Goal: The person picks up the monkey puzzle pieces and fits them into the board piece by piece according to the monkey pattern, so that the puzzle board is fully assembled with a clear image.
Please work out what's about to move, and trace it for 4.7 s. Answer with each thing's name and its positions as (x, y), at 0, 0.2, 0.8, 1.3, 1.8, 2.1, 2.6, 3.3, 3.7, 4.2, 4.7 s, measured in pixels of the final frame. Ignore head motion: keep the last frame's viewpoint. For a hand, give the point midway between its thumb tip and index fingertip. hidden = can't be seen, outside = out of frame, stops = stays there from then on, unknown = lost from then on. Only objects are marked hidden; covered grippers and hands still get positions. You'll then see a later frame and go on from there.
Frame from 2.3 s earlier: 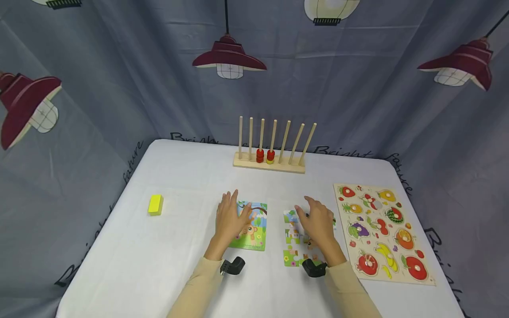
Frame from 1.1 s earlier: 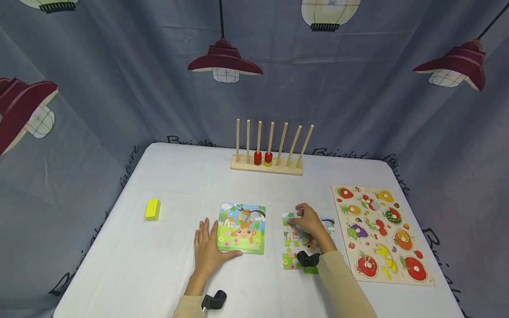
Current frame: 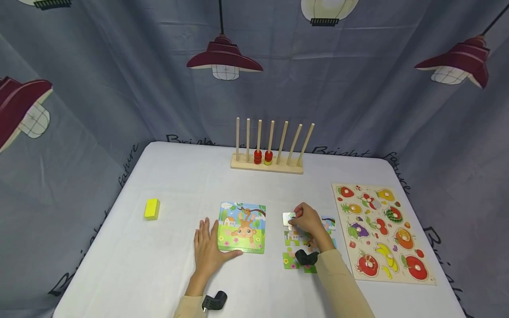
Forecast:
sky corner puzzle piece with white cloud: (289, 218) (287, 219) (272, 216) (238, 213) (231, 211) stops
right hand: (298, 218) (297, 216) (281, 211) (247, 211) (240, 208) (238, 208) (239, 210) (304, 211) (320, 216) (313, 219) (312, 222)

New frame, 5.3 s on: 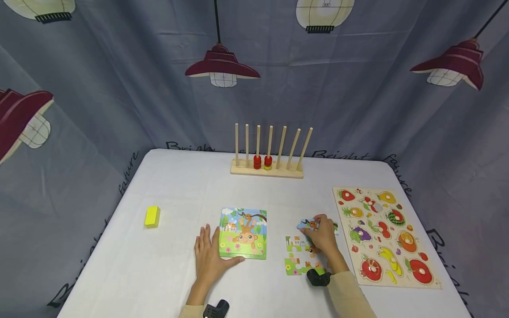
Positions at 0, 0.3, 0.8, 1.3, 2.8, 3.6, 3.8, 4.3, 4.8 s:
blue puzzle piece with monkey tail and branch: (307, 225) (306, 225) (291, 225) (251, 218) (243, 214) stops
right hand: (314, 225) (315, 223) (302, 222) (267, 216) (249, 217) (236, 231) (233, 233) (230, 232) (248, 221)

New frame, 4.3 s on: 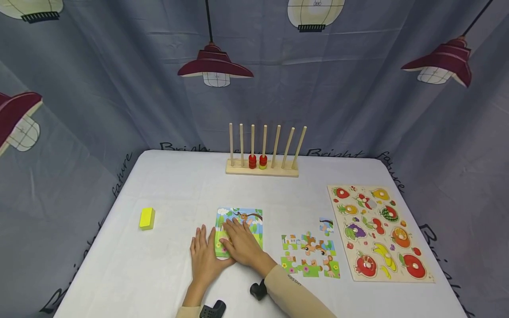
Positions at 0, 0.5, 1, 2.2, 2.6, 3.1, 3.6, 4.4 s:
right hand: (226, 232) (244, 221) (310, 216) (332, 227) stops

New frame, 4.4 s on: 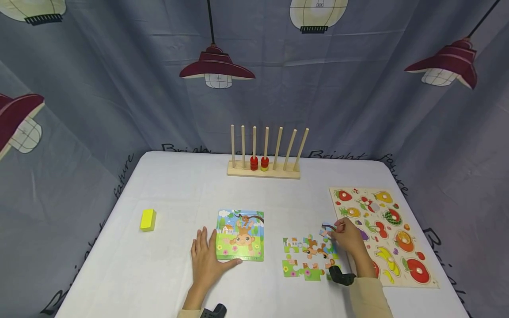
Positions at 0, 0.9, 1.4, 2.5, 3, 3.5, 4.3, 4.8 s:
sky corner puzzle piece with dark branch: (327, 230) (281, 223) (256, 217) stops
right hand: (338, 230) (290, 221) (265, 215) (261, 219) (259, 222) (254, 234) (245, 239) (233, 240)

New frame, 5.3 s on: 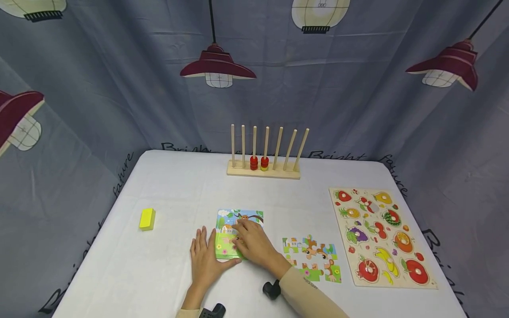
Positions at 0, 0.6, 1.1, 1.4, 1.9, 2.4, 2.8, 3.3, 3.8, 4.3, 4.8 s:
green puzzle piece with small house: (291, 244) (291, 244) (291, 244) (291, 244) (291, 244) (292, 244) (293, 244) (292, 245) (291, 244) (275, 238) (245, 232)
right hand: (237, 234) (282, 221) (302, 234) (302, 244) (299, 247) (299, 246) (300, 247) (303, 245) (301, 243) (286, 236) (254, 230)

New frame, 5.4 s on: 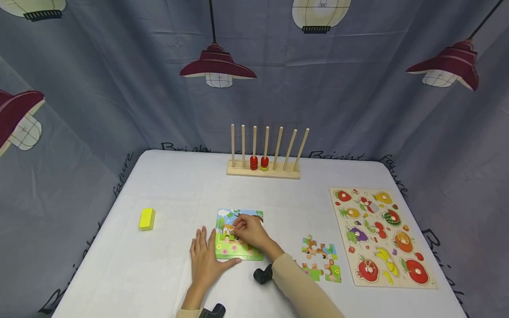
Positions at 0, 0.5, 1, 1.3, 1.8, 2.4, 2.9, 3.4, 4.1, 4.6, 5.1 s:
right hand: (237, 230) (233, 230) (233, 231) (233, 231) (227, 247) (221, 252) (224, 249) (235, 240) (294, 233) (320, 237) (319, 241)

